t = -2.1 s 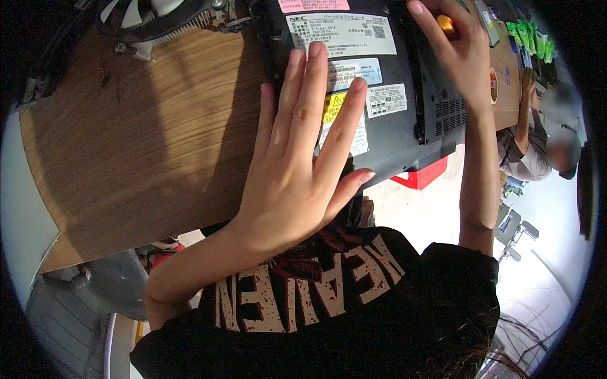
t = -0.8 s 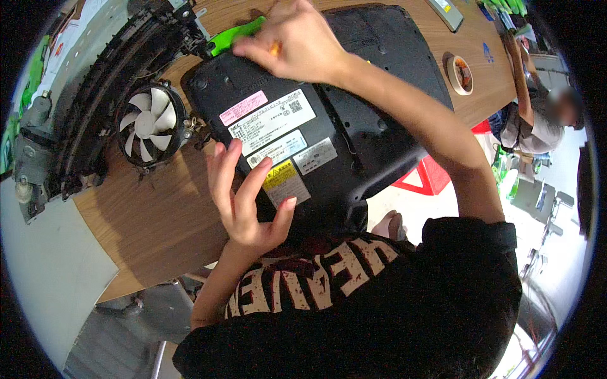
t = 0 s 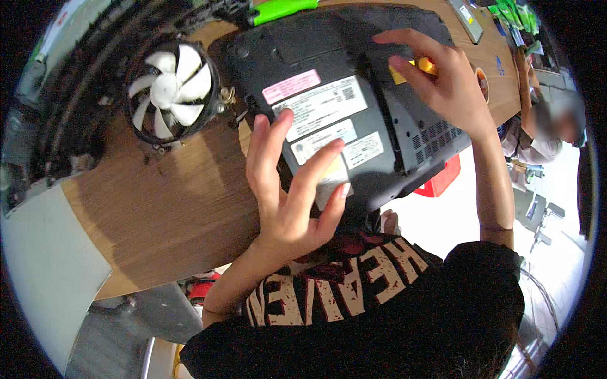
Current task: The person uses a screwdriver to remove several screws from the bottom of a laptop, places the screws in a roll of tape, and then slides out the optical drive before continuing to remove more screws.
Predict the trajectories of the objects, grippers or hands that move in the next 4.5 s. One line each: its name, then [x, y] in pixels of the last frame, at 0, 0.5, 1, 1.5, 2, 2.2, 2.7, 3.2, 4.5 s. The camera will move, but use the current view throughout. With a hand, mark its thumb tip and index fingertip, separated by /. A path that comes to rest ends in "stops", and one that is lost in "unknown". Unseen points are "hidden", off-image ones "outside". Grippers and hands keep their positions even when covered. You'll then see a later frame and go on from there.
black vented laptop cover panel: [422, 109] [437, 107] [441, 105] [440, 110] [430, 116] [431, 120] [449, 113] [424, 108] [418, 114]
yellow and orange screwdriver: [427, 66] [430, 55] [437, 44] [428, 52] [417, 63] [418, 68] [341, 202] [397, 74] [413, 27]
left hand: [335, 181]/[335, 144] [359, 194]/[364, 139] [354, 189]/[352, 136] [356, 184]/[344, 134] [338, 181]/[326, 132] [338, 180]/[322, 132] [316, 157]/[353, 162] [425, 69]/[421, 59] outside/[441, 6]
right hand: [395, 61]/[380, 40] [395, 74]/[397, 48] [414, 66]/[417, 46] [407, 71]/[409, 51] [390, 60]/[395, 56] [393, 69]/[399, 62] [350, 223]/[347, 203] [371, 62]/[379, 33] [393, 17]/[379, 14]

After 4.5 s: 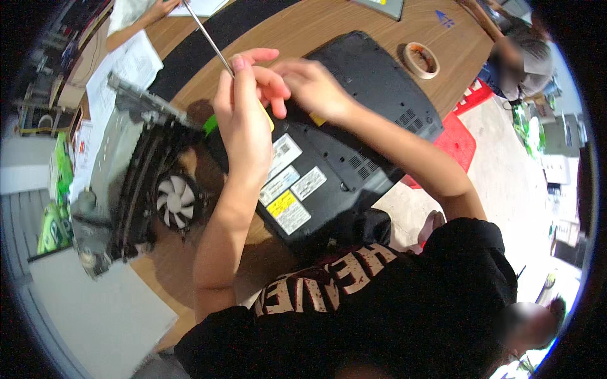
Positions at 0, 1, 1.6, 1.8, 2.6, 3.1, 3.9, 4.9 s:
black vented laptop cover panel: [360, 128] [357, 134] [333, 138] [339, 131] stops
yellow and orange screwdriver: [256, 106] [275, 177] [267, 179] [264, 190] [313, 168] [273, 173] [272, 183] [274, 186]
roll of masking tape: [420, 61] [420, 61] [420, 61] [404, 62] [337, 135] [296, 136] [291, 144] [294, 148]
left hand: [239, 58]/[274, 57] [275, 151]/[290, 143] [269, 161]/[286, 157] [257, 168]/[278, 162] [320, 134]/[331, 126] [272, 145]/[283, 134] [270, 155]/[281, 144] [275, 158]/[285, 148]
right hand: [275, 77]/[268, 79] [321, 134]/[315, 119] [326, 116]/[323, 101] [376, 64]/[378, 56] [353, 175]/[355, 97] [409, 61]/[402, 47] [423, 98]/[419, 82] [426, 98]/[422, 86]

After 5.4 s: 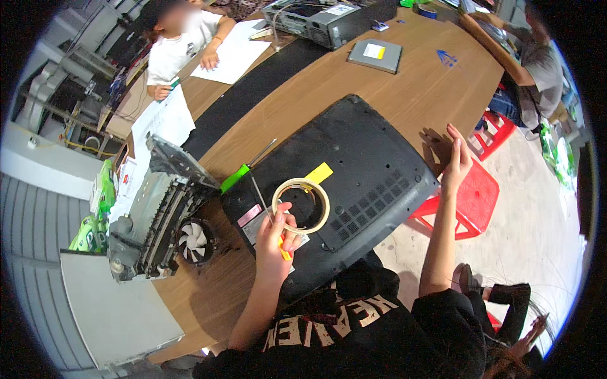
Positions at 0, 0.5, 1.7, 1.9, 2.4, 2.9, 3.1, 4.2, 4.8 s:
yellow and orange screwdriver: [277, 237] [274, 241] [274, 242] [275, 244] [274, 243] [274, 243] [269, 229] hidden [333, 169]
roll of masking tape: [301, 206] [300, 208] [298, 211] [299, 212] [298, 212] [300, 214] [301, 209] [319, 210] [319, 210]
left hand: [276, 213]/[289, 206] [269, 216]/[284, 208] [271, 220]/[283, 209] [271, 221]/[284, 210] [270, 221]/[284, 210] [269, 216]/[284, 204] [273, 207]/[282, 197] [461, 124]/[449, 106] unknown
right hand: [457, 139]/[449, 129] [441, 136]/[449, 121] [425, 130]/[449, 114] [423, 129]/[443, 111] [442, 132]/[453, 119] [451, 132]/[462, 125] [456, 132]/[462, 125] [467, 158]/[461, 139] [467, 162]/[465, 142]

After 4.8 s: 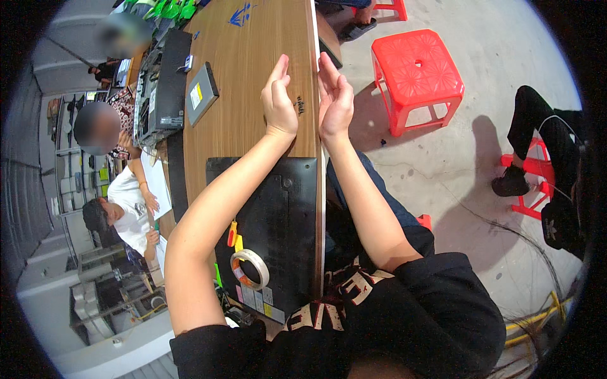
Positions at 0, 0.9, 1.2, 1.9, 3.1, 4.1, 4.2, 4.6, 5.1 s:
bunch of small black screws: [300, 104] [300, 105] [299, 105] [301, 106] [328, 98] [333, 106] [334, 107] hidden hidden
right hand: [345, 75]/[326, 56] [341, 76]/[324, 57] [340, 76]/[322, 58] [339, 78]/[322, 58] [344, 79]/[328, 60] [355, 89]/[335, 74] [357, 89]/[341, 77] [364, 81]/[371, 106] [231, 296]/[255, 287]

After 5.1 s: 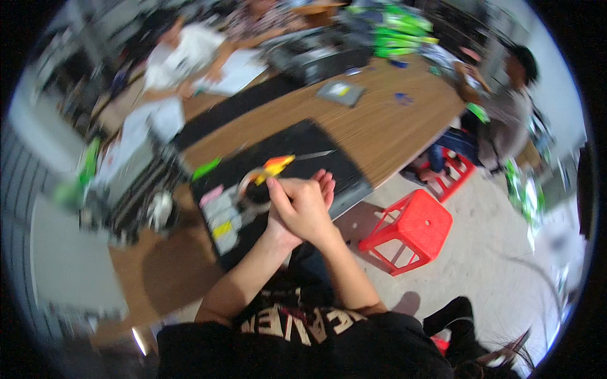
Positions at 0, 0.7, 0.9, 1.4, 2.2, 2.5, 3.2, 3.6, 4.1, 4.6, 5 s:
grey and black printer assembly: [138, 194] [138, 194] [138, 194] [138, 194] [135, 184] [134, 187] [125, 187] stops
cooling fan with white blades: [160, 210] [160, 210] [160, 210] [160, 210] [160, 210] [160, 210] [160, 210] [160, 210] [152, 217] [115, 238] [115, 230]
left hand: [286, 175]/[321, 172] [185, 248]/[187, 241] [188, 242]/[197, 233] [186, 245]/[186, 253] [133, 256]/[134, 266] [132, 256]/[135, 266] [132, 257]/[135, 266] [133, 254]/[135, 263] [128, 268]/[134, 280] [148, 285]/[156, 300] [176, 241]/[188, 251]
right hand: [276, 182]/[286, 199] [186, 263]/[170, 257] [184, 263]/[167, 259] [188, 245]/[176, 242] [166, 161]/[155, 146] [156, 165]/[155, 156] [133, 171]/[134, 159] [124, 178]/[121, 164] [159, 227]/[132, 208] [114, 250]/[106, 226] [283, 86]/[286, 82]

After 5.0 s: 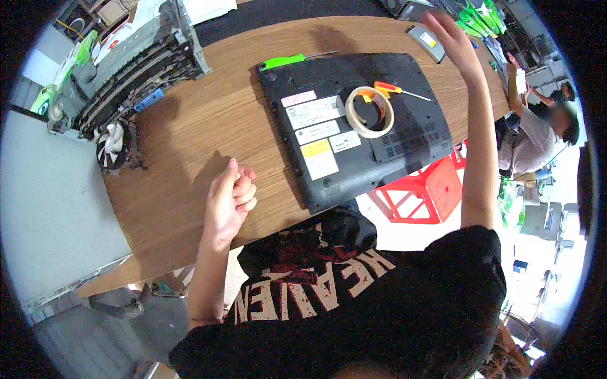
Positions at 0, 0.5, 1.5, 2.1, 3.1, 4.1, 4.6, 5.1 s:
black NEC laptop: [360, 123] [347, 130] [289, 137] [289, 137] [293, 125] [292, 143] stops
black vented laptop cover panel: [391, 121] [384, 123] [321, 134] [321, 134] [321, 128] [320, 136] stops
yellow and orange screwdriver: [388, 88] [388, 88] [388, 88] [388, 88] [388, 88] [371, 91] [427, 44] [489, 57]
green-handled screwdriver: [284, 61] [284, 61] [284, 61] [272, 56] [269, 51] [263, 56] stops
silver optical drive: [427, 43] [427, 43] [427, 43] [427, 43] [427, 43] [427, 43] [417, 36] [448, 29]
left hand: [223, 164]/[244, 180] [239, 131]/[259, 135] [176, 151]/[180, 157] [201, 164]/[193, 169] [189, 178]/[190, 164] [169, 183]/[179, 171] [167, 186]/[167, 173] [290, 102]/[307, 70]
right hand: [423, 22]/[416, 17] [441, 88]/[421, 83] [317, 41]/[313, 35] [278, 48]/[269, 45] [284, 36]/[283, 32] [382, 96]/[378, 84] [420, 48]/[431, 46] [479, 48]/[475, 50]

